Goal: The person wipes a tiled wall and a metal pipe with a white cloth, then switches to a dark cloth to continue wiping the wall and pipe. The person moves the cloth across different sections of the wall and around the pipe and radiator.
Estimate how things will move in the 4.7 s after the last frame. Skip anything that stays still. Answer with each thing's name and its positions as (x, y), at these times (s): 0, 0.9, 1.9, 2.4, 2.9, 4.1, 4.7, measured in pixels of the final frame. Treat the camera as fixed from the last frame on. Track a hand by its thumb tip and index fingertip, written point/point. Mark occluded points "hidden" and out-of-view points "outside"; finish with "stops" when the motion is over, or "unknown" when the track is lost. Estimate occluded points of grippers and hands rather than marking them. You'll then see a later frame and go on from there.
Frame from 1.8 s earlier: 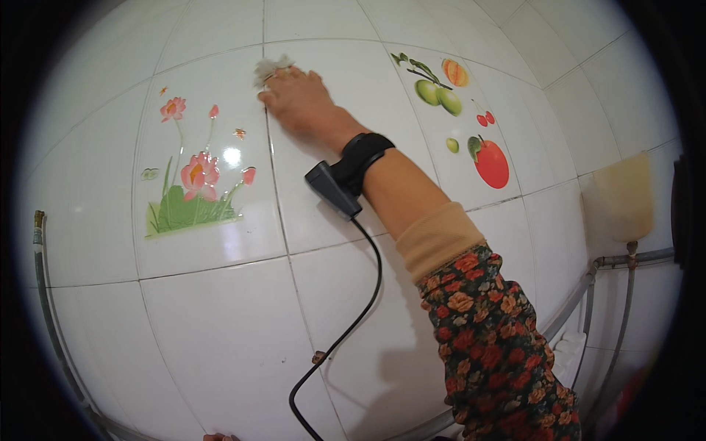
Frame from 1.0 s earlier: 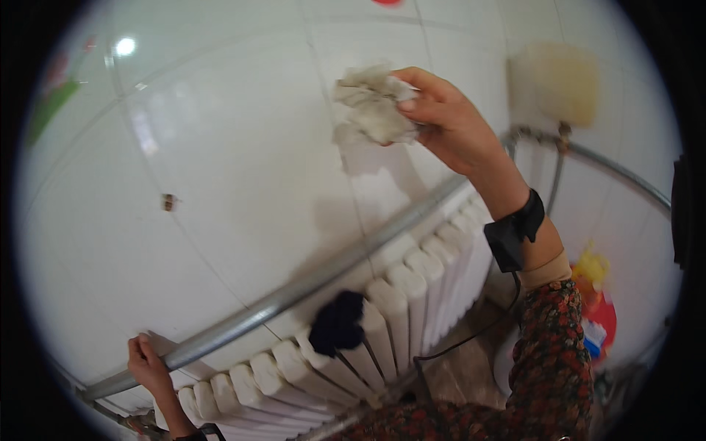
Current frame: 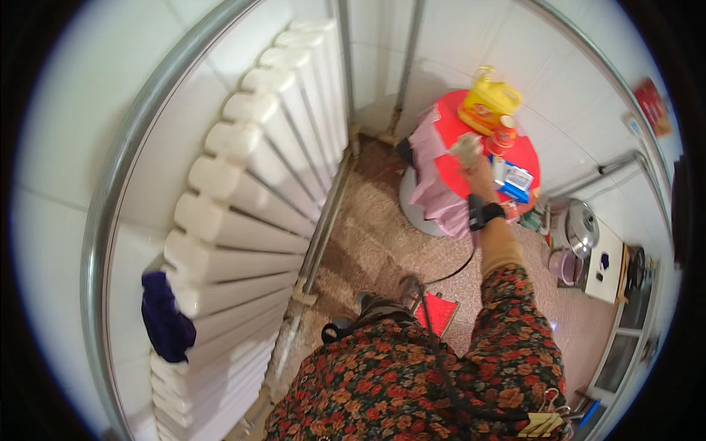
crumpled white cloth: (466, 149) hidden hidden (592, 304) hidden hidden hidden
dark blue cloth: (167, 318) (171, 323) (132, 379) (112, 380) hidden hidden hidden
right hand: (474, 162)/(470, 155) (170, 292)/(164, 289) (179, 367)/(162, 341) (90, 349)/(66, 332) unknown

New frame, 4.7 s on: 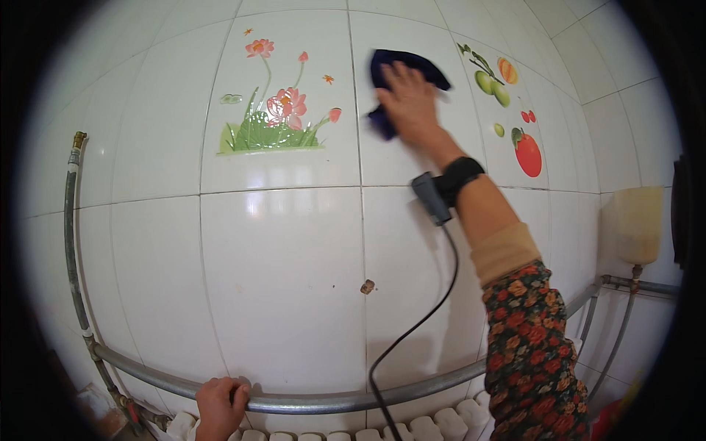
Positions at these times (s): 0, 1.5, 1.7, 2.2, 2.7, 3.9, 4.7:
dark blue cloth: (399, 77) (474, 74) (428, 52) (215, 60) (391, 29) (492, 60) (388, 21)
left hand: (242, 386)/(238, 391) (241, 380)/(238, 383) (247, 381)/(243, 387) (255, 388)/(249, 391) (245, 385)/(239, 387) (245, 384)/(234, 385) (338, 408)/(331, 412)
right hand: (378, 94)/(386, 68) (457, 74)/(469, 68) (406, 60)/(421, 55) (204, 79)/(211, 58) (374, 42)/(374, 30) (477, 54)/(485, 50) (369, 26)/(376, 18)

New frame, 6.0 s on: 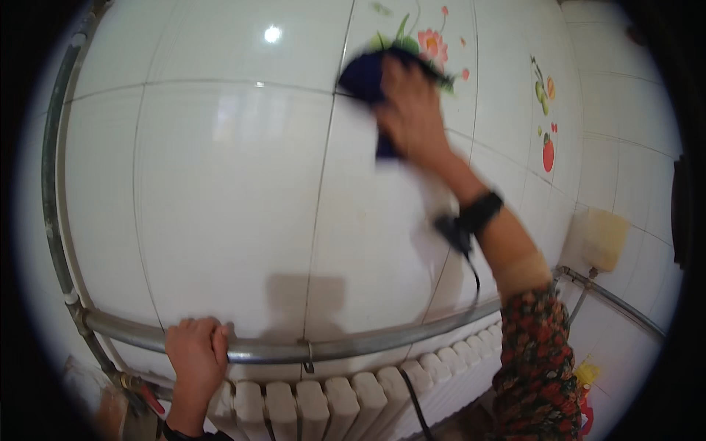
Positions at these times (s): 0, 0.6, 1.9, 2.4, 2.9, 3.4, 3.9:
dark blue cloth: (381, 86) (380, 215) (375, 267) (321, 186) (305, 308) (227, 268) (270, 157)
left hand: (221, 329)/(215, 337) (211, 324)/(210, 332) (210, 321)/(203, 332) (215, 321)/(210, 328) (212, 318)/(207, 316) (213, 322)/(207, 317) (210, 322)/(203, 313)
right hand: (373, 120)/(373, 86) (397, 243)/(373, 218) (405, 277)/(380, 274) (345, 201)/(324, 173) (343, 328)/(320, 329) (263, 286)/(231, 276) (295, 190)/(271, 158)

